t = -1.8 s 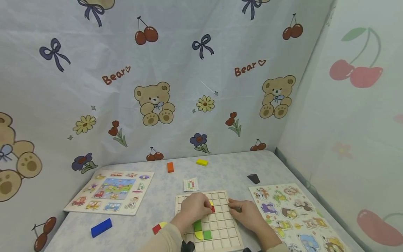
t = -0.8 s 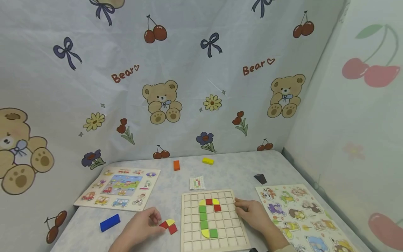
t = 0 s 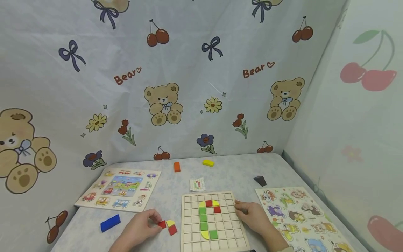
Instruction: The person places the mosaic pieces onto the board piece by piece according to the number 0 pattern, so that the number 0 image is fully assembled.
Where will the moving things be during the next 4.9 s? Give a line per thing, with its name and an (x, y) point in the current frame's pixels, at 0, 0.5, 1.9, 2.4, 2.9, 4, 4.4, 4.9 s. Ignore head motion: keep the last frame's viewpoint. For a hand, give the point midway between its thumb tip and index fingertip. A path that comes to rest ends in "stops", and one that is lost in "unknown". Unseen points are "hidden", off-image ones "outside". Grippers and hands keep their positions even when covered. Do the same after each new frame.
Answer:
red square mosaic tile: (162, 224) (163, 224) (217, 219) stops
red square mosaic tile: (173, 230) (173, 230) (173, 230) (173, 230) hidden (173, 228) (172, 229) (185, 225)
left hand: (163, 227) (163, 227) (219, 224) (222, 223) (219, 219) (178, 231) (176, 233) (189, 229)

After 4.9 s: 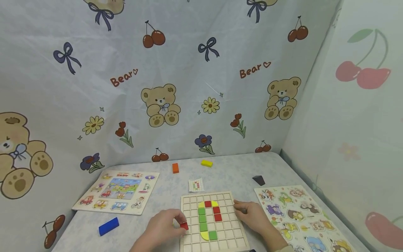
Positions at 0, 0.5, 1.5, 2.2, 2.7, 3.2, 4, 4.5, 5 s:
red square mosaic tile: (184, 226) (215, 229) (221, 225) stops
yellow quarter-circle mosaic tile: (170, 223) (170, 223) (170, 223) (170, 220) (170, 218) (172, 217) (207, 229) (221, 234) (223, 232)
left hand: (188, 230) (217, 234) (223, 229) (175, 221) (174, 222) (175, 221) (211, 235) (225, 239) (225, 240)

